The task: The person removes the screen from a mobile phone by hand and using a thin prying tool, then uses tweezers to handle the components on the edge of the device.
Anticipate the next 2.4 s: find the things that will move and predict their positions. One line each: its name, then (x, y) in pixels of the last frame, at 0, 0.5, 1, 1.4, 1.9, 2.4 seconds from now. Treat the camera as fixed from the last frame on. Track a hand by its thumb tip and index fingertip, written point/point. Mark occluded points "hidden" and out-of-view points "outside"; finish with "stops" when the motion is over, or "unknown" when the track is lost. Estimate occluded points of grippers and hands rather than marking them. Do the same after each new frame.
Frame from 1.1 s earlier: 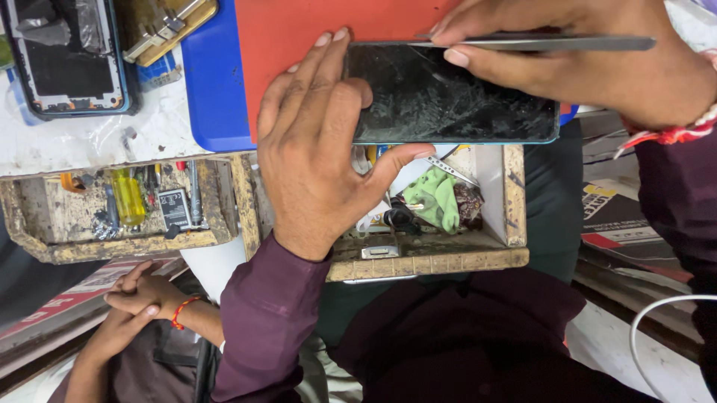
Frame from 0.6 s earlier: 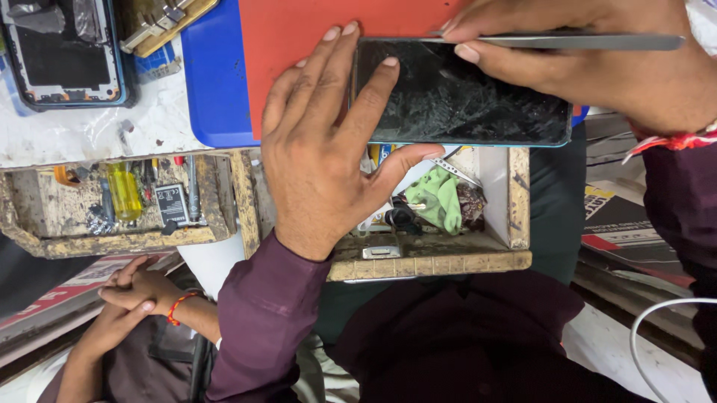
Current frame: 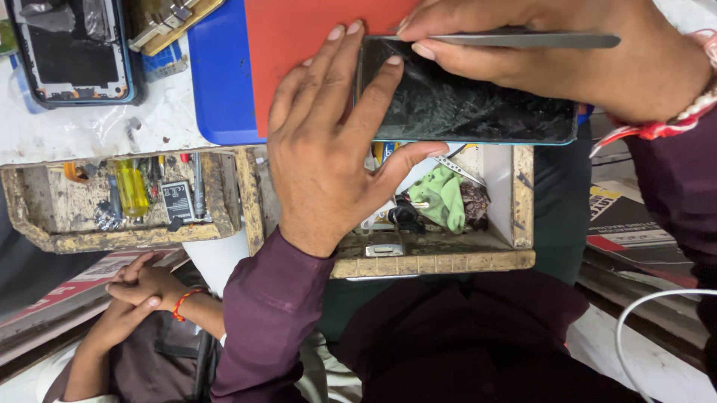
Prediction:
metal tweezers: (504, 40) (527, 41) (529, 33) (509, 30) (488, 30) (506, 21)
right hand: (461, 63)/(432, 37) (468, 62)/(439, 36) (461, 61)/(437, 38) (448, 59)/(421, 36) (447, 68)/(412, 42) (445, 58)/(419, 37)

